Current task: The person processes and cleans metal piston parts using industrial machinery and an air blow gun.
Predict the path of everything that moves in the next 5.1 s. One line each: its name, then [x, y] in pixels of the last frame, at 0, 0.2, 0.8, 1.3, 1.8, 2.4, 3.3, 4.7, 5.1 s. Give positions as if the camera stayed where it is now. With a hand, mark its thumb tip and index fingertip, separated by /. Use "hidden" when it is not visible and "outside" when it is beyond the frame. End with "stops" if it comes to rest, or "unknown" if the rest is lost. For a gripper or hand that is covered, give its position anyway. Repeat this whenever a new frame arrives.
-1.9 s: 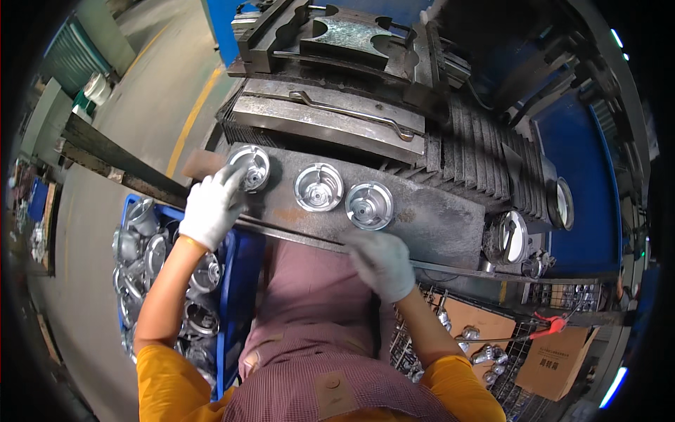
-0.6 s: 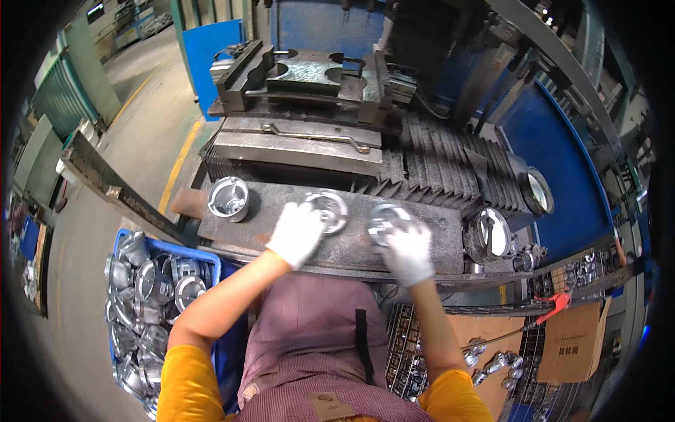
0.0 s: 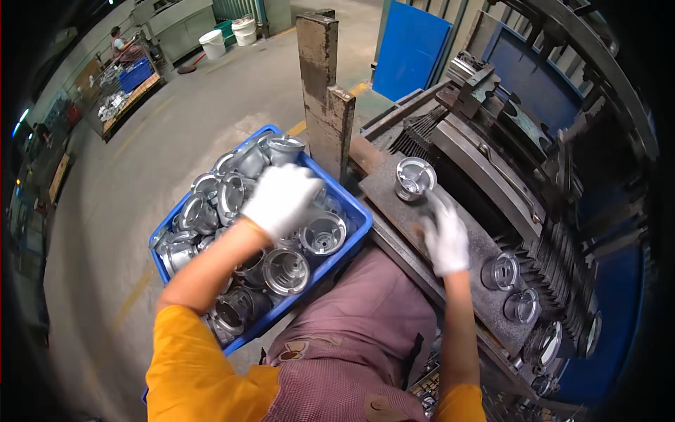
shiny metal piston cup: [415, 177] [411, 172] [449, 217] [464, 219] [562, 147] [545, 144] [541, 141] [548, 149] [548, 149]
shiny metal piston cup: [501, 271] [501, 271] [501, 271] [501, 271] [501, 271] [501, 271] [501, 271] [460, 236] [440, 231]
shiny metal piston cup: hidden [285, 193] [402, 183] [415, 173] [497, 92] [495, 97] [492, 97] [507, 102] [507, 102]
left hand: [327, 221]/[327, 205] [267, 214]/[269, 207] [384, 203]/[388, 190] [392, 182]/[392, 180] [476, 90]/[474, 91] [473, 103]/[477, 99] [472, 102]/[475, 97] [449, 256]/[457, 228] [436, 254]/[447, 200]
right hand: [434, 226]/[436, 202] [409, 193]/[410, 186] [456, 240]/[458, 222] [460, 244]/[459, 236] [551, 164]/[550, 163] [540, 164]/[537, 159] [537, 160]/[533, 154] outside [559, 414]/[557, 421]

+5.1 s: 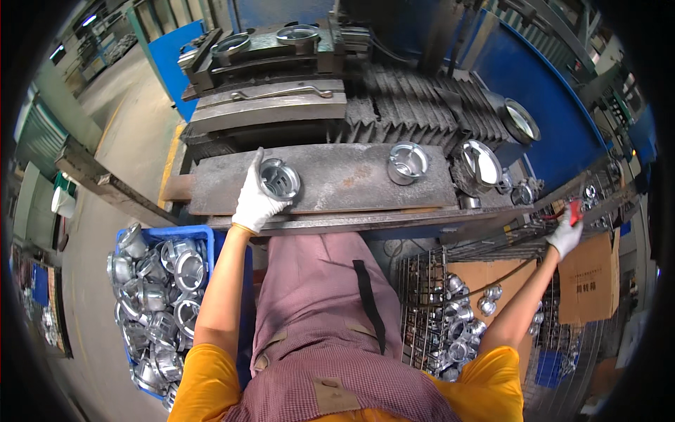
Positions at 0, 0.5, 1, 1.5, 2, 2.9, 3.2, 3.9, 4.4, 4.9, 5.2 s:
shiny metal piston cup: [278, 180] [259, 184] [256, 182] [255, 183] [255, 184] [262, 181] [263, 183] [261, 182] [242, 173] stops
shiny metal piston cup: [407, 162] [407, 162] [407, 162] [407, 162] [407, 162] [407, 162] [407, 162] [407, 162] [407, 162] [365, 165] [304, 182]
red air blow gun: [574, 212] [299, 208] [287, 202] [284, 203] [286, 202] [296, 189] [310, 202] [312, 206] [406, 192] [438, 217] [335, 206]
left hand: [295, 200]/[264, 154] [276, 204]/[243, 163] [273, 201]/[240, 161] [272, 202]/[238, 164] [274, 200]/[238, 165] [279, 196]/[242, 164] [285, 194]/[251, 166] [277, 198]/[241, 165] [247, 198]/[221, 162] [362, 192]/[352, 168] [308, 199]/[293, 161]
right hand: [570, 206]/[577, 212] [296, 225]/[307, 220] [283, 213]/[297, 213] [281, 215]/[293, 212] [285, 213]/[297, 213] [291, 200]/[302, 200] [305, 212]/[318, 211] [307, 217]/[320, 216] [394, 199]/[387, 190] [425, 220]/[420, 212] [332, 219]/[344, 214]

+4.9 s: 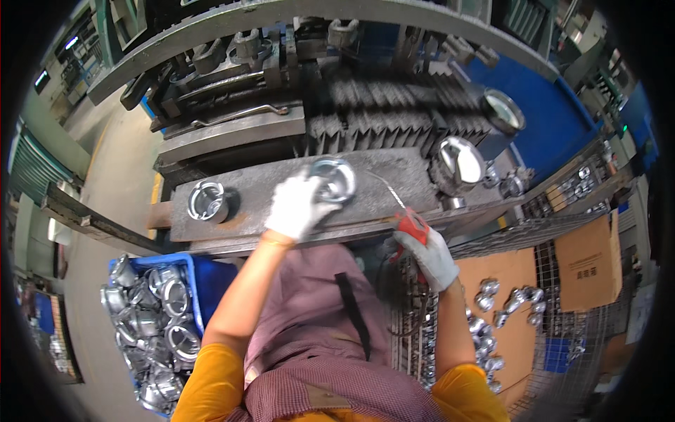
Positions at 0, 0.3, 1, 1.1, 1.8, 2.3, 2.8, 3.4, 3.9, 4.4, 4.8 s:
shiny metal piston cup: [331, 180] [270, 205] [269, 201] [269, 201] [269, 201] [270, 200] [271, 201] [253, 206] [247, 210] stops
red air blow gun: [412, 227] [307, 225] [299, 221] [299, 221] [311, 225] [319, 228] [311, 212] [521, 181] [557, 217] stops
small dark-handled brush: [456, 161] [456, 161] [456, 161] [456, 161] [456, 161] [456, 161] [456, 161] [456, 161] [465, 156] [407, 45] [368, 11]
left hand: [333, 208]/[320, 184] [280, 219]/[259, 184] [283, 214]/[249, 180] [285, 215]/[250, 180] [281, 211]/[248, 178] [283, 211]/[249, 178] [286, 212]/[251, 181] [254, 229]/[245, 198] [235, 236]/[236, 217] [240, 242]/[244, 224] [245, 240]/[247, 224]
right hand: [396, 234]/[393, 223] [301, 240]/[315, 233] [294, 233]/[307, 231] [294, 233]/[307, 231] unknown

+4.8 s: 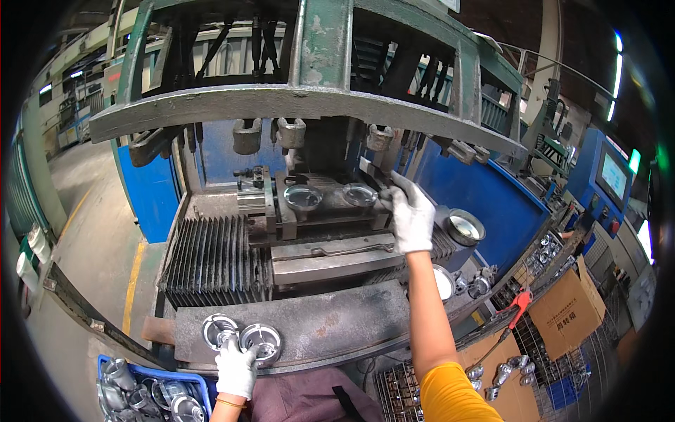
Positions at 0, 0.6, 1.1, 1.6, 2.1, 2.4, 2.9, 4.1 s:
shiny metal piston cup: [259, 343] [259, 345] [256, 344] [263, 343] [271, 343] [268, 344] hidden [244, 341]
small dark-handled brush: [378, 177] [427, 173] [434, 186] [332, 208] [285, 227] [258, 239] [205, 238] [435, 279]
left hand: [254, 363]/[256, 350] [251, 367]/[256, 352] [249, 366]/[255, 354] [255, 362]/[260, 349] [261, 361]/[264, 350] [260, 362]/[262, 350] [259, 363]/[260, 351] [223, 360]/[233, 345]
right hand: [390, 185]/[388, 174] [438, 182]/[437, 173] [440, 196]/[439, 189] [365, 223]/[363, 213] [285, 231]/[287, 225] [263, 246]/[261, 231] [209, 240]/[208, 228] [433, 293]/[434, 283]

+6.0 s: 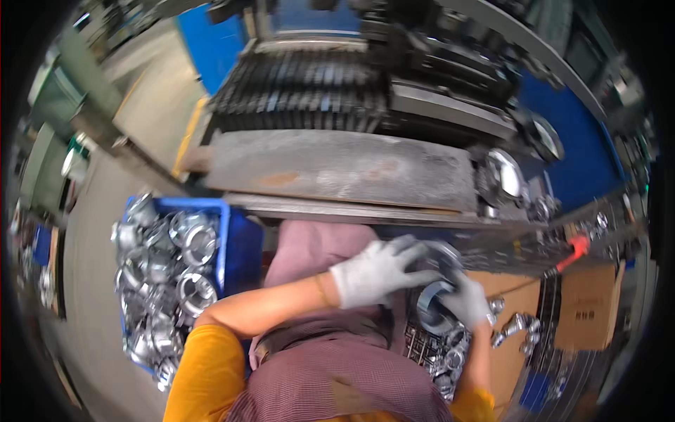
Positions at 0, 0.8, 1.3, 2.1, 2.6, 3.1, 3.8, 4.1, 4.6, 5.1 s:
shiny metal piston cup: [438, 260] [420, 225] [410, 220] hidden hidden hidden hidden hidden hidden hidden
shiny metal piston cup: [437, 306] [392, 271] [383, 271] hidden hidden hidden hidden hidden hidden hidden
shiny metal piston cup: hidden hidden hidden hidden [147, 266] [131, 267] [257, 150] [259, 155] [259, 156] [234, 160]
shiny metal piston cup: hidden hidden hidden hidden hidden [103, 238] [327, 149] [327, 143] [332, 149] [282, 148]
left hand: [392, 282]/[419, 268] [379, 302]/[383, 260] [375, 303]/[380, 261] [220, 251]/[205, 231] [140, 238]/[129, 237] [121, 257]/[118, 250] [267, 173]/[274, 148] [257, 177]/[260, 166] [254, 173]/[254, 167] [229, 183]/[230, 176]
right hand: [441, 295]/[445, 276] [416, 261]/[421, 246] [409, 256]/[410, 244] [451, 288]/[453, 275] [439, 288]/[442, 277] [428, 285]/[433, 273] [352, 158]/[339, 150] [340, 170]/[335, 154] [335, 177]/[339, 165] [294, 169]/[295, 159]

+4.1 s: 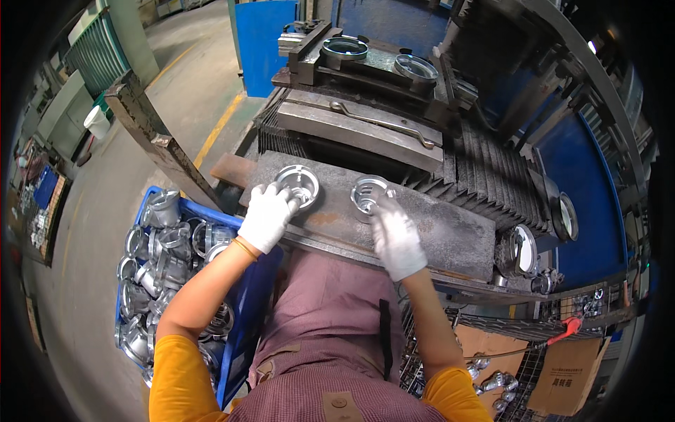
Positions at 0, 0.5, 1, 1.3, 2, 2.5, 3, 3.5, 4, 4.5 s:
shiny metal piston cup: [416, 69] [416, 69] [416, 69] [416, 69] [416, 69] [416, 69] [451, 99] [447, 229] [487, 239] [486, 234]
shiny metal piston cup: [345, 47] [345, 47] [345, 47] [345, 47] [345, 47] [345, 47] [331, 36] [398, 211] [436, 216] [437, 217]
shiny metal piston cup: [296, 187] [296, 188] [267, 182] [271, 185] [271, 178] stops
shiny metal piston cup: [372, 196] [373, 200] [325, 188] [328, 190] [328, 190] [328, 190] [328, 190] [328, 190] [328, 190] [331, 186]
offset steel ring wrench: [384, 122] [384, 122] [384, 122] [375, 123] [411, 89] [371, 116] [378, 118] stops
left hand: [291, 210]/[296, 199] [288, 204]/[289, 197] [258, 205]/[260, 198] [262, 203]/[262, 200] [282, 220]/[287, 180] [312, 120]/[316, 90] [318, 61]/[325, 53] [386, 187]/[378, 196] [431, 252]/[433, 224] [265, 206]/[263, 196]
right hand: [376, 223]/[376, 207] [368, 226]/[374, 215] [331, 210]/[333, 200] [405, 135]/[407, 127] [408, 105]/[408, 95] [408, 114]/[412, 97] [465, 127]/[467, 121] [465, 224]/[460, 230] [482, 249]/[500, 235] [335, 217]/[334, 202]

